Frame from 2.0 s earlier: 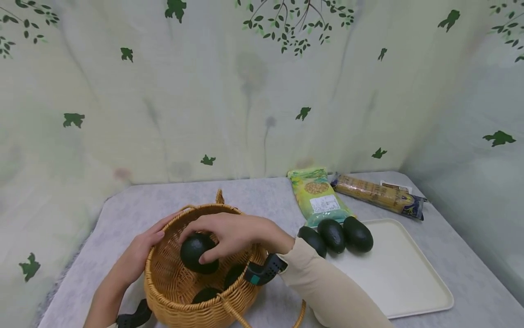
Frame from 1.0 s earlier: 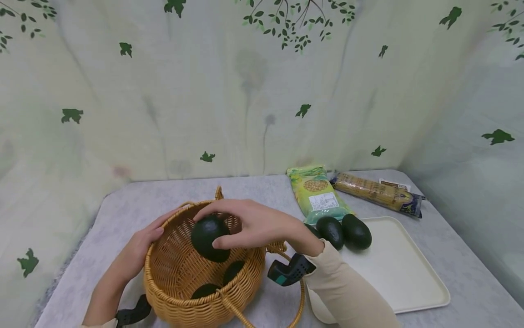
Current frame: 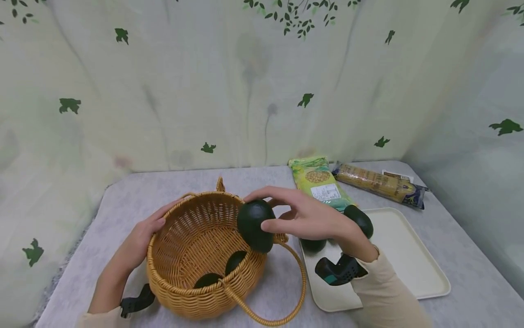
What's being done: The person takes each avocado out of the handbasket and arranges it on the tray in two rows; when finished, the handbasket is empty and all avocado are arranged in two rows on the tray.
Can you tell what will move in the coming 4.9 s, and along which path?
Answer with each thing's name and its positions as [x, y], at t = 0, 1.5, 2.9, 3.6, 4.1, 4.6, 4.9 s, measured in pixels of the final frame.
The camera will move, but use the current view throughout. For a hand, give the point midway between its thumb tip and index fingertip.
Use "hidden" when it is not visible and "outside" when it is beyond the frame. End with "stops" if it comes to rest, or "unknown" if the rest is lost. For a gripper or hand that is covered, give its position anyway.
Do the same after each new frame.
dark green avocado: [255, 225] [307, 244] [322, 275] [324, 274] [322, 276] [327, 271] [332, 268]
right hand: [246, 213] [301, 232] [313, 262] [317, 260] [317, 264] [323, 257] [322, 250]

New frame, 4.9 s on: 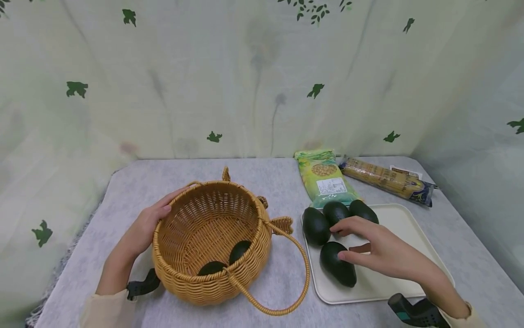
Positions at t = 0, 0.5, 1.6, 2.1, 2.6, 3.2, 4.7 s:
dark green avocado: [337, 263] [336, 266] [325, 269] [325, 290] stops
right hand: [328, 244] [327, 257] [325, 255] [313, 227] [264, 203] [219, 203] [182, 245]

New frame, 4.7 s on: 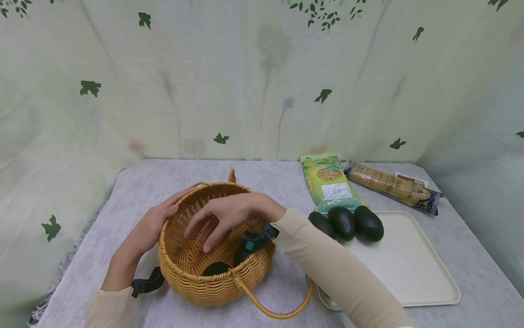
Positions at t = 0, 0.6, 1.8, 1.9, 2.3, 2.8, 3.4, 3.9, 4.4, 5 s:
dark green avocado: [217, 270] [217, 270] [217, 270] [217, 270] [195, 265] [193, 256] [195, 254] [203, 244] [213, 243] [215, 242]
right hand: [188, 244] [196, 256] [212, 261] [212, 260] [193, 246] [189, 244] [188, 246] [199, 232] [197, 236] [197, 240]

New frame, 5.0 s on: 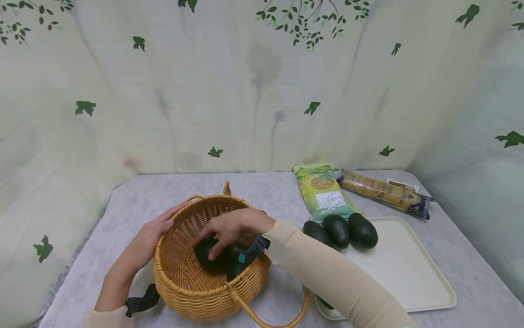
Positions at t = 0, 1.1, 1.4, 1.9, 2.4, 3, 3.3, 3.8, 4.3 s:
dark green avocado: [211, 253] [203, 250] [202, 245] [211, 240] [218, 232] [239, 230] [252, 230] [278, 233] [306, 239]
right hand: [193, 252] [184, 247] [186, 240] [196, 235] [206, 226] [229, 221] [242, 221] [270, 224] [299, 231]

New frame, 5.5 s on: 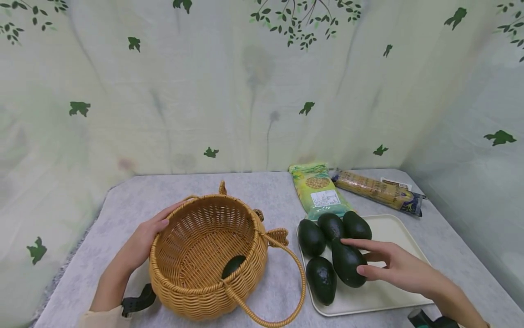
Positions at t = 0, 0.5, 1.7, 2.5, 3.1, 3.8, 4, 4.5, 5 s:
dark green avocado: [349, 262] [352, 271] [352, 277] [358, 277] stops
right hand: [340, 253] [342, 261] [345, 263] [311, 221] [273, 203] [225, 211] [213, 219] [197, 230] [189, 243]

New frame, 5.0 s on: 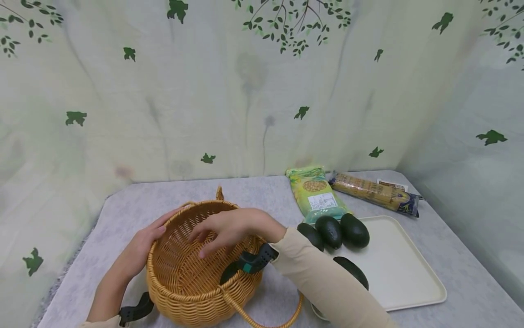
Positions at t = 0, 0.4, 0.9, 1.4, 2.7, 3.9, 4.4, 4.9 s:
dark green avocado: [231, 272] [231, 272] [229, 275] [215, 270] [215, 262] [199, 252] [208, 243] [237, 231]
right hand: [186, 249] [188, 260] [201, 268] [194, 245] [195, 262] [182, 250] [194, 237] [227, 225]

